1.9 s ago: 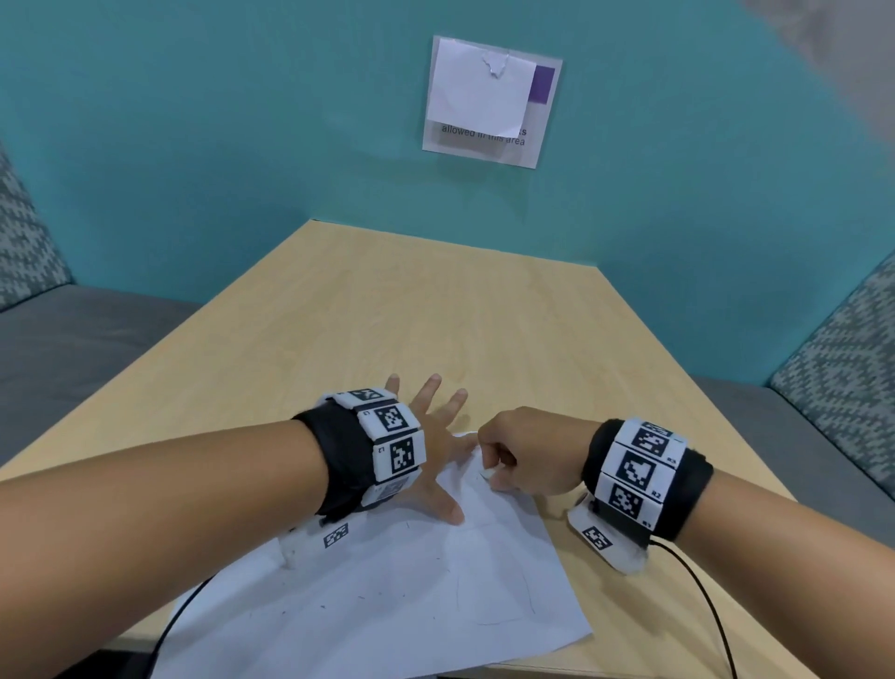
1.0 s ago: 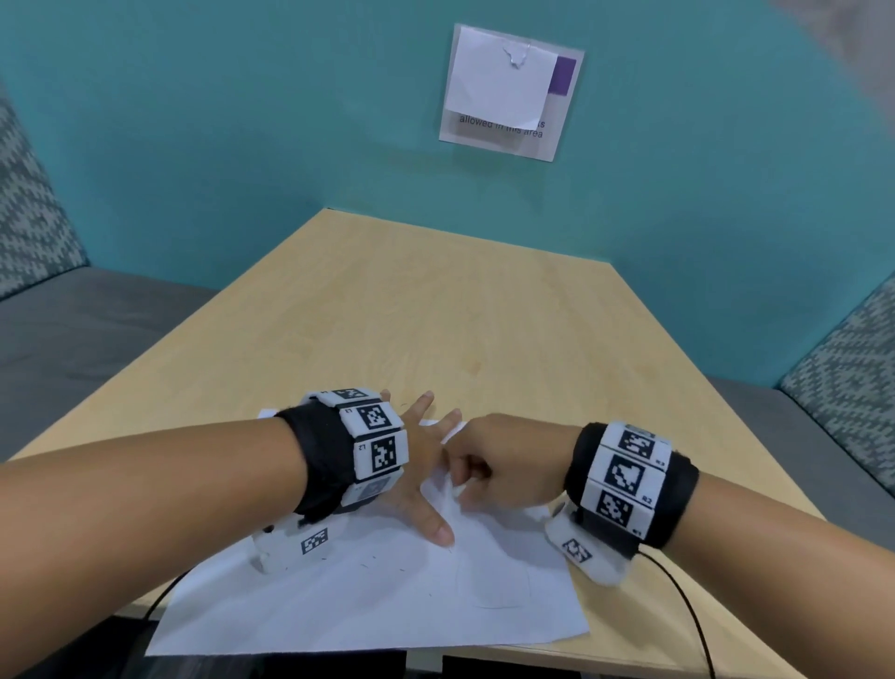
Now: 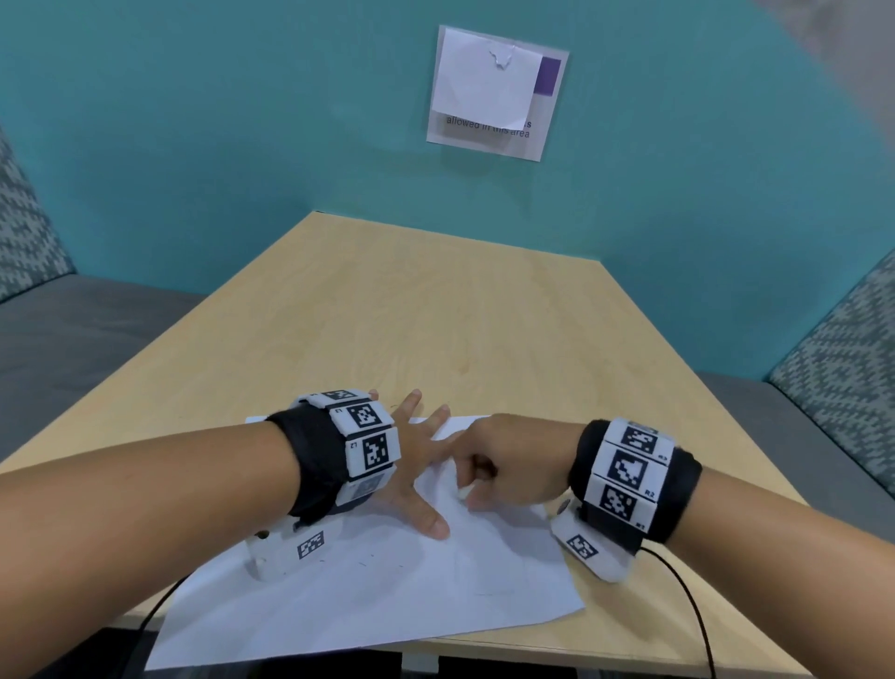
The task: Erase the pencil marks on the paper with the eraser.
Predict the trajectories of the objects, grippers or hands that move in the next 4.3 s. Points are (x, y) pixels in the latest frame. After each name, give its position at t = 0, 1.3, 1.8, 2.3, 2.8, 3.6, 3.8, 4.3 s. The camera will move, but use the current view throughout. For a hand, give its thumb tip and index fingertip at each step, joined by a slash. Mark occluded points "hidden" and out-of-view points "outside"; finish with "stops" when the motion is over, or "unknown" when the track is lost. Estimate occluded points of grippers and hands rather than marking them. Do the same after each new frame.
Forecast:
small white eraser: (464, 493) (501, 460) (492, 451) (485, 453) (487, 496) (518, 461) (516, 461) (497, 488)
left hand: (446, 535)/(479, 435) (448, 534)/(465, 428) (462, 525)/(486, 429) (462, 520)/(487, 428) (461, 522)/(482, 425) (461, 519)/(476, 424) (476, 524)/(503, 432) (481, 523)/(500, 444)
right hand: (466, 498)/(468, 488) (501, 463)/(506, 453) (489, 459)/(493, 449) (482, 459)/(488, 452) (490, 495)/(492, 484) (517, 464)/(524, 455) (516, 463)/(521, 453) (499, 492)/(501, 485)

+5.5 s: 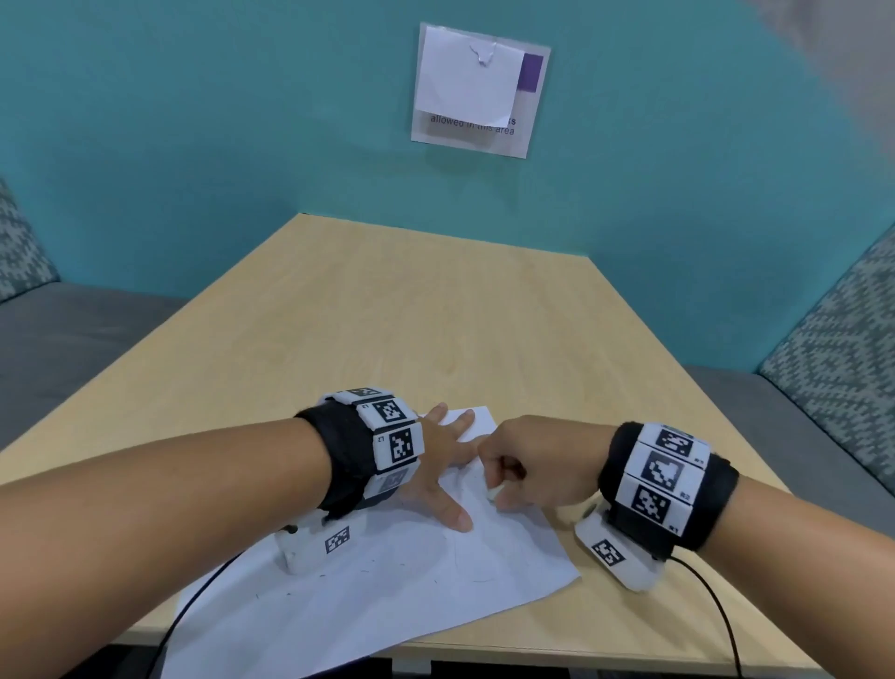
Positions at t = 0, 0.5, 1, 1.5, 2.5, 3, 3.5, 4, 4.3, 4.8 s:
white paper sheet: (389, 538) (387, 538) (385, 528) (370, 525) (367, 530) (366, 529) (368, 529) (370, 523) (373, 529) (371, 531)
small white eraser: (494, 493) (499, 496) (504, 470) (480, 487) (453, 540) (471, 521) (488, 495) (500, 483) (475, 553) (479, 555)
left hand: (467, 530)/(497, 436) (468, 527)/(489, 434) (466, 515)/(481, 425) (437, 560)/(477, 445) (442, 559)/(475, 465) (438, 560)/(473, 447) (436, 559)/(469, 443) (444, 557)/(480, 445) (459, 569)/(501, 462) (455, 571)/(500, 463)
right hand: (497, 494)/(502, 485) (499, 495)/(503, 485) (503, 471)/(508, 463) (481, 486)/(482, 479) (456, 538)/(452, 533) (474, 524)/(472, 515) (489, 502)/(490, 489) (499, 488)/(500, 479) (488, 551)/(483, 543) (486, 550)/(485, 544)

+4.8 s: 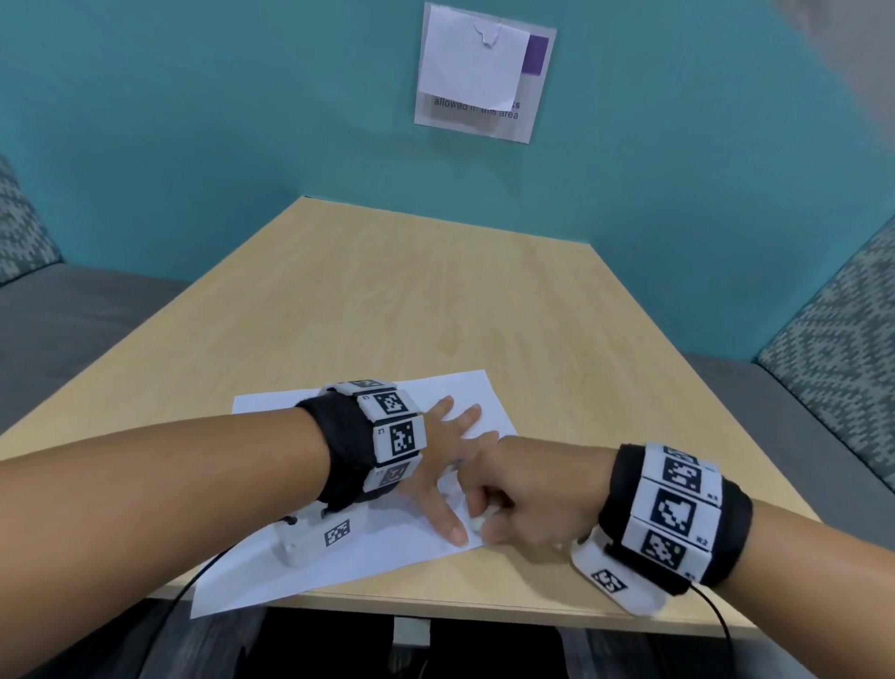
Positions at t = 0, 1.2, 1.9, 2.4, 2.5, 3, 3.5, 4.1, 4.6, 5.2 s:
small white eraser: (478, 522) (511, 476) (505, 493) (504, 504) (518, 468) (517, 503) (512, 513) (510, 511) (519, 484) (523, 498)
left hand: (455, 539)/(499, 440) (458, 538)/(500, 428) (469, 538)/(518, 451) (467, 539)/(518, 450) (468, 540)/(518, 442) (467, 539)/(524, 438) (467, 539)/(521, 440) (478, 546)/(521, 468) (477, 554)/(525, 454) (477, 555)/(529, 452)
right hand: (485, 519)/(484, 513) (512, 480)/(512, 469) (507, 503)/(505, 489) (509, 505)/(505, 496) (520, 475)/(520, 466) (521, 504)/(517, 496) (514, 513)/(514, 504) (512, 517)/(511, 506) (519, 491)/(522, 482) (524, 501)/(526, 491)

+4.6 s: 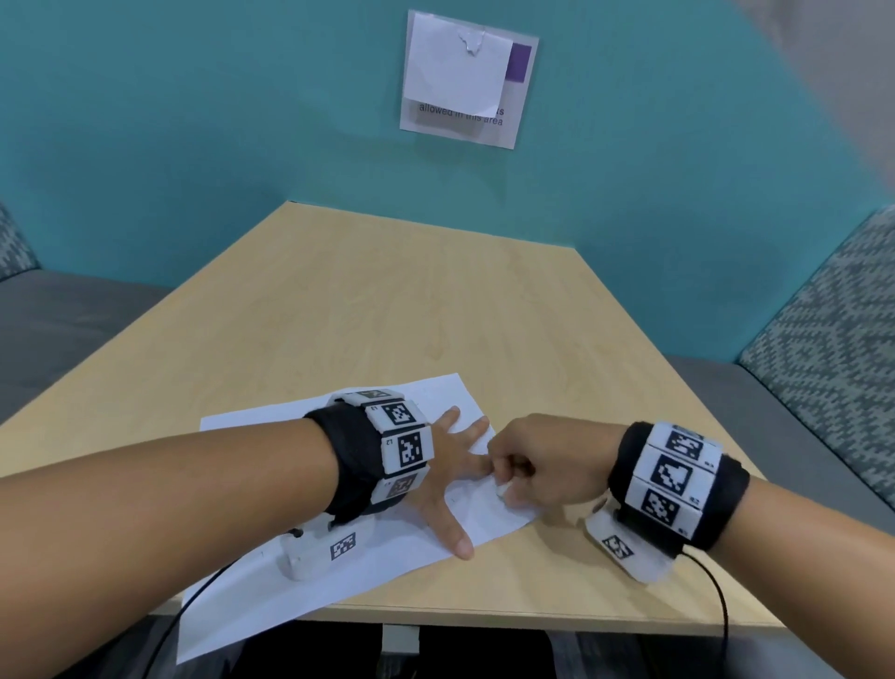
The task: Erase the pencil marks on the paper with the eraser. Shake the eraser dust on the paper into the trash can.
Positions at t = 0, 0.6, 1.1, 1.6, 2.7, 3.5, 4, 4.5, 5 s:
white paper sheet: (366, 518) (365, 519) (365, 517) (365, 514) (255, 553) outside outside outside outside
small white eraser: (503, 489) (508, 502) (508, 504) (530, 474) (589, 506) hidden hidden hidden hidden
left hand: (463, 560)/(511, 457) (463, 560)/(514, 455) (464, 552)/(517, 453) (459, 553)/(507, 447) (60, 589)/outside outside outside outside outside
right hand: (505, 495)/(507, 486) (510, 505)/(511, 495) (509, 506)/(509, 495) (529, 475)/(530, 465) (414, 591)/(435, 582) outside outside outside outside

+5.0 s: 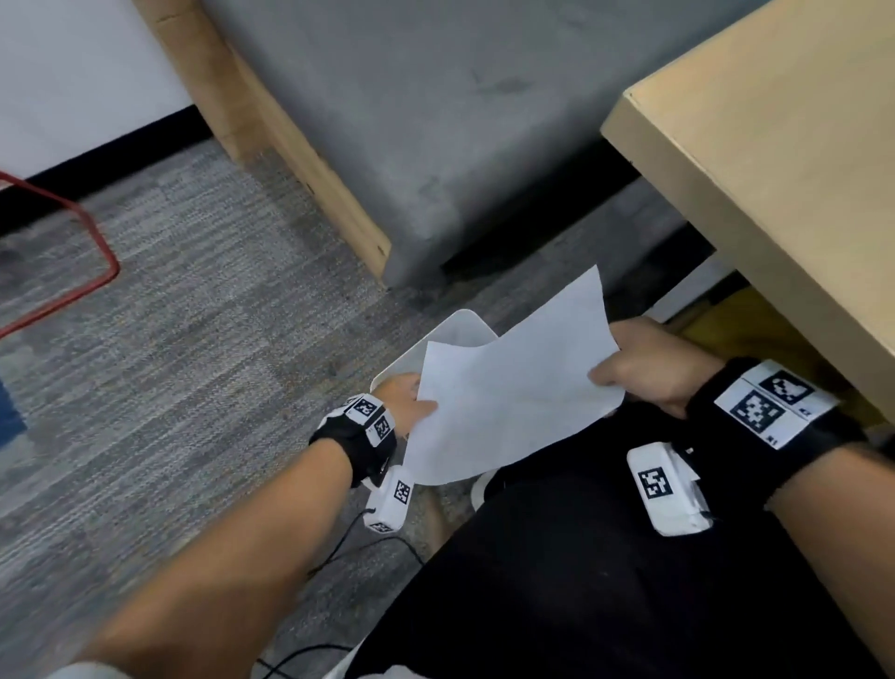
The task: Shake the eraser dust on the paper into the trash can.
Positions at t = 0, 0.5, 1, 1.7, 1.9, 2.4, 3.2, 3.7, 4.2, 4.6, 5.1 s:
white paper sheet: (515, 388) (516, 361) (514, 354) (501, 347) (508, 353) (511, 364) (509, 365) (505, 353) (517, 347) (510, 345) (541, 372)
left hand: (438, 408)/(443, 390) (505, 369)/(501, 332) (494, 380)/(484, 343) (482, 432)/(468, 414) (454, 401)/(439, 368) (468, 369)/(448, 337) (464, 379)/(451, 358) (489, 466)/(475, 434) (442, 479)/(437, 415) (484, 472)/(470, 412) (415, 335)/(373, 298)
right hand: (600, 380)/(573, 371) (566, 366)/(539, 362) (558, 357)/(537, 355) (563, 343)/(541, 346) (570, 347)/(549, 349) (577, 359)/(551, 357) (566, 363)/(529, 346) (575, 349)/(546, 340) (585, 347)/(558, 339) (582, 348)/(554, 337) (642, 373)/(576, 320)

